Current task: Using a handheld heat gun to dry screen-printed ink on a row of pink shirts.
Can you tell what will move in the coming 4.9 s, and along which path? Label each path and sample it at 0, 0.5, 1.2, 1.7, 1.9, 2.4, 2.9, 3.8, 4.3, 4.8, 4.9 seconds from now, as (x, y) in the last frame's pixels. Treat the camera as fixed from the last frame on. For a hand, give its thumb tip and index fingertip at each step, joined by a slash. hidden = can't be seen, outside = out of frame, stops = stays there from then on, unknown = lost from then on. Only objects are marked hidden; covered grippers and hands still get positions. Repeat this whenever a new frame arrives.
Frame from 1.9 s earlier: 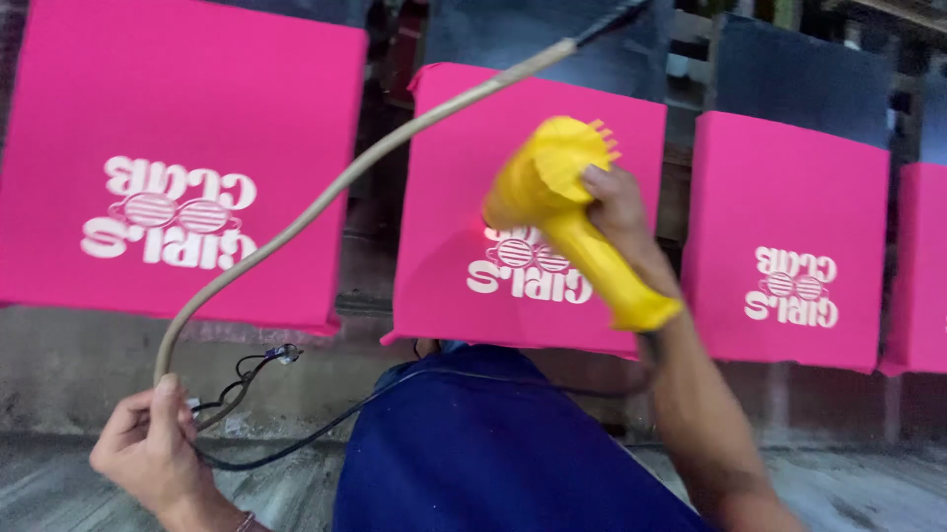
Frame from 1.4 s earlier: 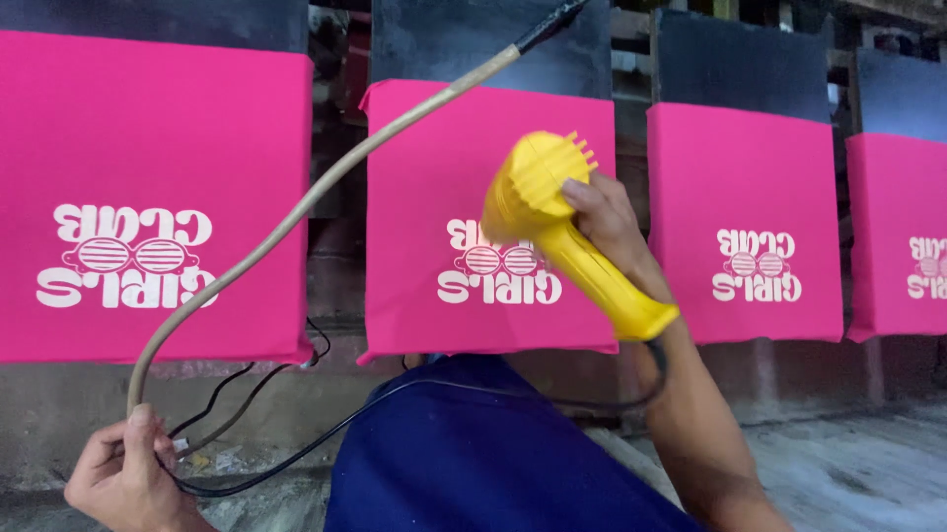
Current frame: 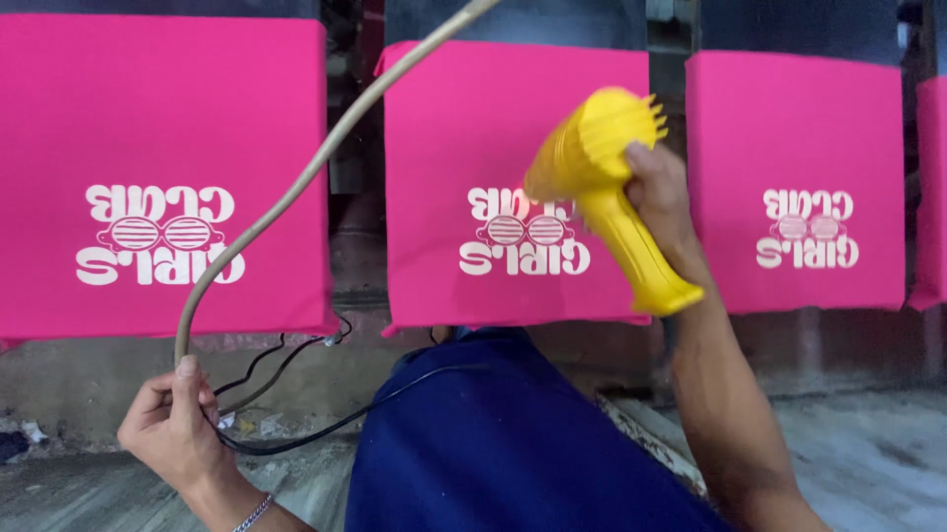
yellow heat gun: (607, 185) (652, 199) (664, 208) (700, 197) (678, 208) (652, 232) (566, 259) (658, 255) (662, 257) (688, 286) (670, 275)
beige and black power cord: (237, 247) (244, 241) (264, 223) (271, 225) (276, 225) (258, 262) (255, 287) (272, 261) (289, 241) stops
left hand: (186, 357)/(202, 382) (194, 351)/(205, 375) (214, 341)/(229, 368) (214, 343)/(230, 376) (217, 347)/(232, 375) (217, 367)/(230, 394) (223, 386)/(238, 409) (236, 364)/(251, 389) (260, 340)/(270, 376) stops
right hand: (627, 146)/(597, 146) (670, 155)/(635, 163) (687, 165)/(662, 180) (726, 157)/(702, 173) (716, 166)/(665, 176) (673, 198)/(687, 218) (574, 229)/(555, 235) (668, 223)/(648, 234) (681, 229)/(653, 241) (703, 254)/(669, 260) (685, 241)/(667, 254)

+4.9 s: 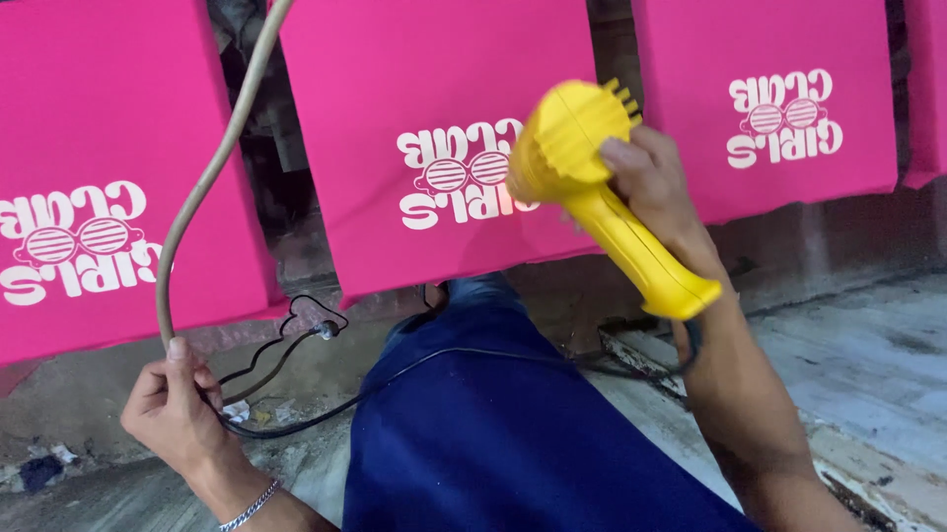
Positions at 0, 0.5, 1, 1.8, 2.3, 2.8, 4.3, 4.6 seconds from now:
yellow heat gun: (592, 189) (628, 215) (567, 203) (551, 206) (507, 222) (498, 177) (478, 139) (428, 127)
beige and black power cord: (180, 225) (176, 226) (181, 230) (169, 273) (163, 283) (174, 287) (99, 311) outside
left hand: (176, 342)/(198, 378) (174, 342)/(196, 377) (177, 341)/(198, 376) (162, 364)/(185, 388) (159, 371)/(181, 392) (162, 375)/(180, 396) (85, 406)/(92, 424) outside
right hand: (598, 145)/(589, 166) (639, 176)/(605, 190) (580, 167)/(561, 168) (551, 170)/(548, 175) (504, 193)/(490, 198) (501, 127)/(495, 127) (488, 157)/(466, 147) (414, 176)/(392, 163)

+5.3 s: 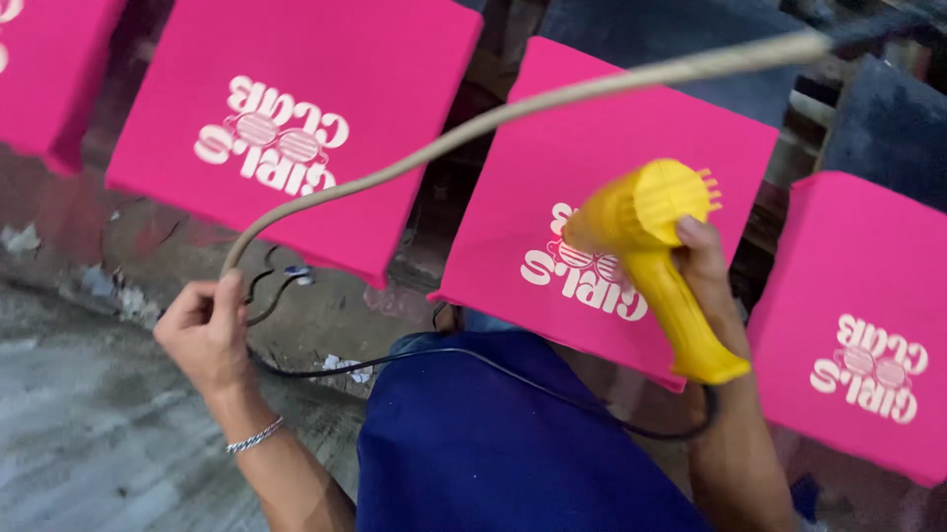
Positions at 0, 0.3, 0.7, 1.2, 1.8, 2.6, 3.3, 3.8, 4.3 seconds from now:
yellow heat gun: (651, 251) (679, 231) (681, 201) (708, 221) (705, 208) (736, 232) (760, 232) (800, 218) (814, 237)
beige and black power cord: (303, 204) (293, 235) (299, 214) (307, 210) (311, 217) (340, 227) (384, 293) (413, 322) (423, 317)
left hand: (233, 277)/(239, 303) (203, 315)/(205, 345) (210, 296)/(218, 323) (222, 284)/(223, 309) (225, 291)/(222, 319) (271, 310)/(273, 344) (335, 400)/(346, 428) (367, 428)/(380, 453) (386, 424)/(396, 448)
right hand: (675, 221)/(628, 223) (706, 199)/(645, 206) (703, 169)/(655, 189) (730, 180)/(678, 199) (723, 166)/(692, 172) (763, 200)/(697, 222) (780, 206)/(715, 227) (821, 182)/(753, 203) (841, 208)/(763, 220)

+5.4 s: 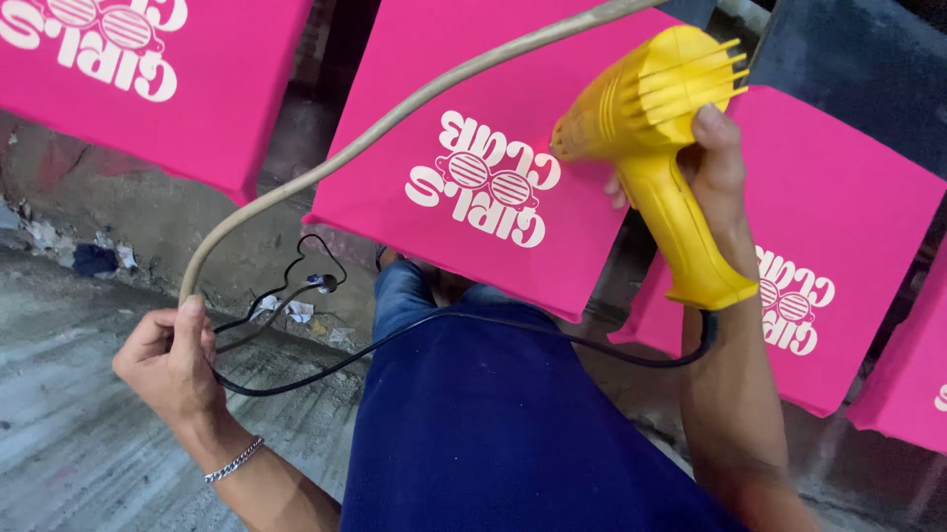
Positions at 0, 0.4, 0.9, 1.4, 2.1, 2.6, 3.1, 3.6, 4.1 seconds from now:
yellow heat gun: (658, 151) (580, 177) (511, 205) (490, 192) (542, 213) (567, 230) (481, 248) (448, 210) (423, 242)
beige and black power cord: (259, 205) (235, 181) (216, 113) (264, 79) (294, 82) (293, 81) (278, 93) stops
left hand: (193, 297)/(203, 326) (164, 267)/(170, 300) (132, 177)/(125, 213) (190, 133)/(176, 159) (198, 129)/(180, 160) (200, 130)/(181, 163) stops
right hand: (697, 113)/(624, 111) (600, 154)/(557, 147) (528, 173)/(492, 188) (529, 210)/(522, 191) (579, 181)/(556, 158) (605, 214)/(583, 184) (497, 232)/(488, 204) (459, 191)/(458, 165) (424, 225)/(425, 188)

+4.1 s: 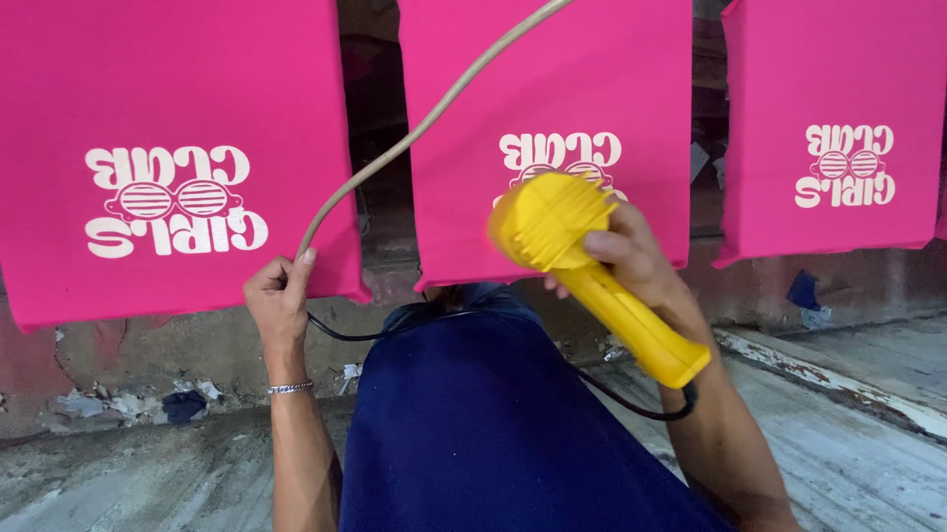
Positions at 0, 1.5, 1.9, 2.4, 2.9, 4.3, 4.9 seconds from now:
yellow heat gun: (580, 263) (668, 218) (685, 233) (694, 213) (745, 227) (388, 237) outside
beige and black power cord: (348, 188) (344, 170) (345, 167) (338, 162) (343, 161) (48, 256) outside
left hand: (310, 251)/(301, 292) (301, 251)/(296, 285) (297, 250)/(294, 285) (290, 252)/(289, 285) (295, 249)/(292, 290) outside unknown
right hand: (585, 248)/(550, 215) (705, 189)/(661, 172) (717, 211)/(681, 187) (737, 199)/(693, 165) (790, 191)/(730, 198) (408, 209)/(387, 183) outside

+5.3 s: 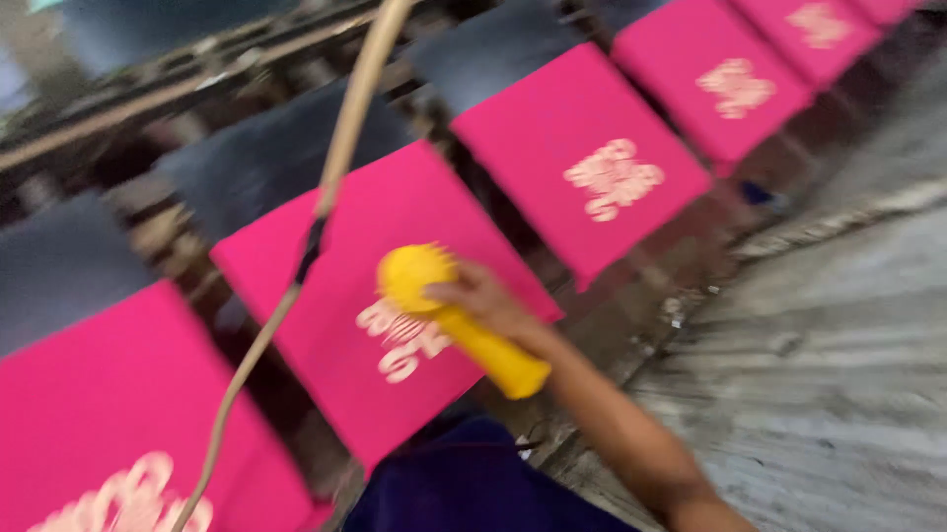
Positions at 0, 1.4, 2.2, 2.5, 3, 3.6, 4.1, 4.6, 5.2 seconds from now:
yellow heat gun: (447, 307) (413, 312) (404, 297) (421, 292) (434, 272) (437, 265) (479, 258) (475, 246) (512, 259)
beige and black power cord: (237, 384) (249, 465) (254, 464) (251, 460) (231, 462) (221, 446) (215, 447) (206, 449) (206, 451)
left hand: (203, 503)/(154, 478) outside outside outside outside outside outside outside outside
right hand: (428, 292)/(421, 280) (393, 291)/(392, 289) (396, 271)/(393, 275) (413, 271)/(411, 271) (428, 253)/(425, 253) (423, 243)/(421, 249) (448, 237)/(454, 247) (469, 221)/(460, 228) (500, 233)/(488, 243)

